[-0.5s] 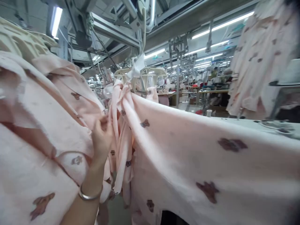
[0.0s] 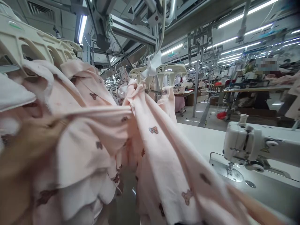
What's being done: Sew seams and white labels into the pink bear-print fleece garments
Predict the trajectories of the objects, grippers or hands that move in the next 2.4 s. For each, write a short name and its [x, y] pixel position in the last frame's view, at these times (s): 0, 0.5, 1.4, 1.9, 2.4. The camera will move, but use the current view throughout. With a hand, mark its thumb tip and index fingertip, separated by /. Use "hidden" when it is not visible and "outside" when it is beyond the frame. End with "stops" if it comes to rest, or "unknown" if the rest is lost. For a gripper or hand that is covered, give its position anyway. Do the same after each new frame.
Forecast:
pink bear-print fleece garment: [196, 175] [191, 178] [205, 147] [194, 148] [161, 133]

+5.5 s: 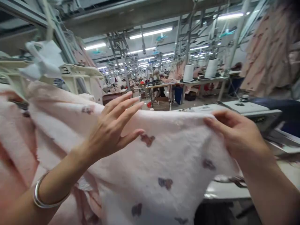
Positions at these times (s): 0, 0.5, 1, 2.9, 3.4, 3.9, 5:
pink bear-print fleece garment: [136, 159] [152, 162] [88, 154] [97, 138] stops
small white label: hidden hidden hidden hidden hidden [147, 162] [153, 159]
left hand: [140, 128]/[142, 104] [169, 128]/[151, 134] [136, 159]/[142, 157] [95, 69]/[97, 70] [92, 69]/[94, 70] [143, 166]/[149, 169] [150, 154]/[148, 159]
right hand: [206, 117]/[208, 119] [214, 119]/[217, 117] [151, 177]/[150, 166] unknown

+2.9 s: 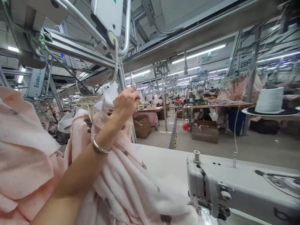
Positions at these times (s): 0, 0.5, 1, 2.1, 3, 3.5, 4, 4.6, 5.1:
pink bear-print fleece garment: [129, 184] [129, 184] [129, 184] [129, 184] [141, 181] [143, 182] [144, 182] [143, 182] [140, 181]
left hand: [140, 99]/[141, 100] [138, 98]/[139, 99] outside outside outside outside outside outside outside

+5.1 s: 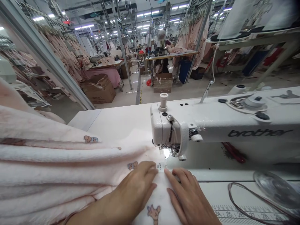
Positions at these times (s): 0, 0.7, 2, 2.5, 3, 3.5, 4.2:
pink bear-print fleece garment: [75, 172] [78, 168] [78, 168] [81, 164] [81, 161] [80, 160] [85, 159]
small white label: [160, 167] [161, 166] [161, 166] [160, 164] [160, 156] [157, 153] [159, 152]
left hand: [153, 182]/[159, 171] [154, 194]/[163, 173] unknown

